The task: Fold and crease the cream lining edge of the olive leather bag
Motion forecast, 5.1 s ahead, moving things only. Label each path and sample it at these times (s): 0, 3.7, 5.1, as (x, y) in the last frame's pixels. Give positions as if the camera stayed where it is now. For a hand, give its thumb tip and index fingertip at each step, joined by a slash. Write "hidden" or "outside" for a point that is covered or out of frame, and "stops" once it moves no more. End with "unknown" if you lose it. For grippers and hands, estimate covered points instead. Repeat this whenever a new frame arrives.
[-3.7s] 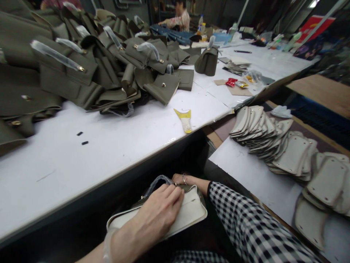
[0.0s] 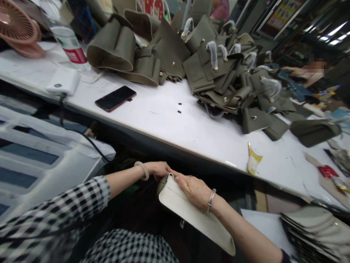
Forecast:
olive leather bag with cream lining: (191, 219) (183, 204) (196, 216)
right hand: (177, 179)/(171, 172) (204, 211)/(201, 207) (198, 244)/(207, 232)

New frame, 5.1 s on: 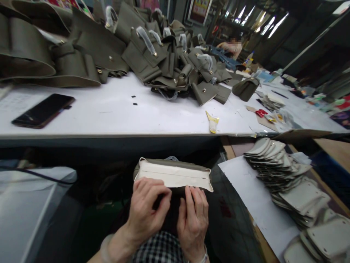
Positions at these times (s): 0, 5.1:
olive leather bag with cream lining: (173, 181) (169, 174)
left hand: (165, 191)/(169, 192) (236, 177)/(211, 193)

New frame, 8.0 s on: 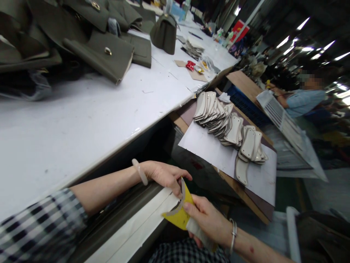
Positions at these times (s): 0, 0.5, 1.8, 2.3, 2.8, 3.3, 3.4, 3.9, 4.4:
olive leather bag with cream lining: (131, 230) (114, 247) (129, 243) (127, 251) (131, 254) (133, 245) (133, 244) (139, 244) (142, 241)
yellow forked creasing tool: (184, 211) (175, 212) (167, 174) (165, 181) (176, 177) (183, 175) stops
left hand: (182, 200)/(192, 180) (188, 188)/(188, 168) (173, 185)/(175, 182) (171, 186)/(173, 182) (172, 185)/(169, 191) (169, 182)/(161, 165) (169, 182)/(159, 161) (169, 184)/(169, 170) (170, 184)/(171, 176)
right hand: (182, 201)/(181, 209) (178, 199)/(174, 210) (165, 170)/(157, 182) (188, 188)/(175, 191) unknown

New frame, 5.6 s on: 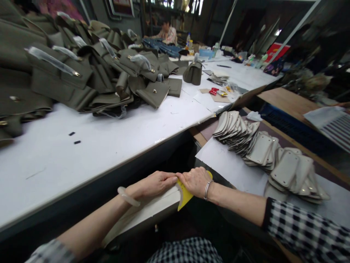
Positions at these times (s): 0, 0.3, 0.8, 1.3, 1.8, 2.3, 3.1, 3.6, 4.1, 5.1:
olive leather bag with cream lining: (147, 212) (149, 210) (151, 209) (151, 208) (154, 207) (149, 207) (141, 207) (139, 204) (139, 206) (137, 208)
yellow forked creasing tool: (186, 193) (198, 179) (189, 171) (182, 168) (145, 189) (117, 194) (125, 184) (131, 184) (127, 190) (134, 189)
left hand: (178, 177)/(181, 182) (175, 178)/(180, 178) (174, 178)/(178, 181) (154, 175)/(158, 168) (117, 196)/(130, 204) unknown
right hand: (178, 173)/(186, 181) (193, 167)/(194, 186) (179, 175)/(179, 173) (179, 176)/(179, 168) (134, 185)/(149, 180) (100, 193)/(119, 187) (107, 180)/(126, 176) (117, 180)/(135, 178) (112, 184)/(130, 182) (120, 182)/(137, 183)

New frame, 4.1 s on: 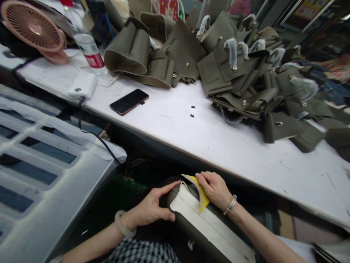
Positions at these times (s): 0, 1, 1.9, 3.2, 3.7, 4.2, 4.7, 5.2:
olive leather bag with cream lining: (208, 225) (209, 228) (203, 223) (199, 220) stops
yellow forked creasing tool: (201, 192) (202, 195) (185, 178) (185, 177) (183, 180) (182, 180) (182, 182) (181, 184)
left hand: (175, 220)/(180, 182) (173, 216)/(179, 185) (171, 197)/(179, 185) (168, 187)/(176, 183) unknown
right hand: (197, 174)/(205, 187) (199, 178)/(205, 191) (169, 171)/(183, 171) (171, 172)/(183, 172) (167, 176)/(179, 173) (168, 176)/(180, 174) stops

